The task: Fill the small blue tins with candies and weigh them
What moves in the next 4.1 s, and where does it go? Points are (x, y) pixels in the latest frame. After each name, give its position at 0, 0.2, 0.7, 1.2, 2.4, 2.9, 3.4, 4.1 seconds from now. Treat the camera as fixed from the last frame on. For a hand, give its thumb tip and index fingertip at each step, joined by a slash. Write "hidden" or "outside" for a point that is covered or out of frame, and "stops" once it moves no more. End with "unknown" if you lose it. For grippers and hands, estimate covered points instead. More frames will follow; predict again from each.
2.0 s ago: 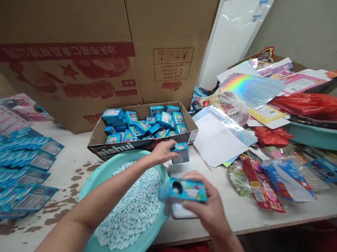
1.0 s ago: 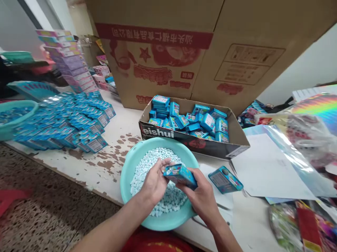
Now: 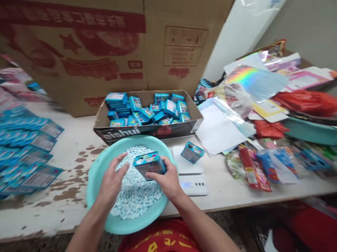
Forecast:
small blue candy tin: (150, 165) (143, 169) (75, 149) (73, 157) stops
small blue candy tin: (192, 153) (192, 153) (192, 153) (186, 149) (146, 173) (191, 153) stops
left hand: (129, 160)/(128, 153) (142, 174)/(141, 157) (76, 147)/(65, 144) (134, 193)/(135, 184) (120, 148)/(124, 162) (144, 114)/(141, 110) (145, 105)/(142, 106) (159, 110)/(157, 108)
right hand: (146, 172)/(153, 161) (138, 180)/(145, 167) (197, 154)/(210, 147) (184, 152)/(190, 149) (147, 179)/(148, 172) (190, 153)/(194, 151) (197, 157)/(204, 151) (176, 166)/(175, 163)

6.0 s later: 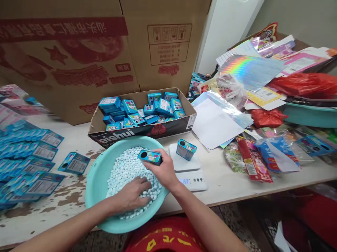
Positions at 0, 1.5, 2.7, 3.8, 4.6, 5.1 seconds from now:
small blue candy tin: (150, 157) (142, 179) (149, 167) (139, 179) (143, 174) (142, 174)
left hand: (148, 197)/(151, 192) (129, 152)/(128, 158) (133, 183)/(129, 175) (121, 151)/(120, 158) (127, 151)/(127, 157) (127, 150)/(124, 156)
right hand: (145, 163)/(151, 154) (134, 185)/(138, 171) (143, 172)/(149, 162) (132, 185)/(135, 171) (134, 183)/(137, 170) (135, 183)/(140, 169)

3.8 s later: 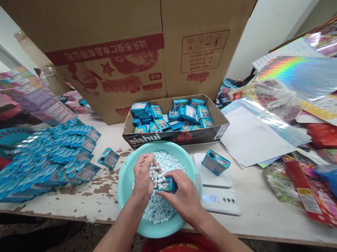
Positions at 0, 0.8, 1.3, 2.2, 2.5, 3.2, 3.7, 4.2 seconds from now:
small blue candy tin: (215, 162) (215, 162) (215, 162) (215, 161) (197, 142) (114, 161) stops
small blue candy tin: (166, 184) (170, 179) (169, 179) (236, 186) (235, 172) (215, 160) stops
left hand: (154, 154)/(152, 160) (160, 155)/(158, 160) (160, 154)/(156, 159) (209, 158)/(216, 156) (190, 146)/(190, 148) (113, 160)/(110, 163) (114, 157)/(113, 160) (173, 207)/(174, 206)
right hand: (161, 189)/(164, 176) (163, 187)/(166, 175) (163, 188)/(169, 174) (238, 188)/(245, 178) (231, 168)/(239, 164) (245, 168)/(249, 166) (242, 170)/(244, 169) (213, 159)/(218, 156)

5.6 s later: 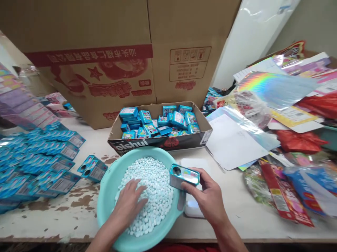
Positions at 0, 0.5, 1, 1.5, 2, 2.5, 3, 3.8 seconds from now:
small blue candy tin: (184, 177) (201, 170) (201, 170) (201, 170) (201, 170) (166, 179) (160, 183) (163, 180)
left hand: (145, 196)/(148, 188) (147, 198)/(150, 192) (147, 199)/(150, 192) (148, 199)/(150, 192) (148, 199)/(150, 194) (140, 170)/(151, 168) (139, 177)/(146, 174) (142, 177)/(148, 175)
right hand: (183, 180)/(187, 171) (202, 172)/(209, 164) (228, 179)/(229, 178) (226, 180)/(226, 179) (204, 173)/(207, 169) (174, 184)/(172, 175) (163, 185)/(161, 176) (171, 182)/(170, 173)

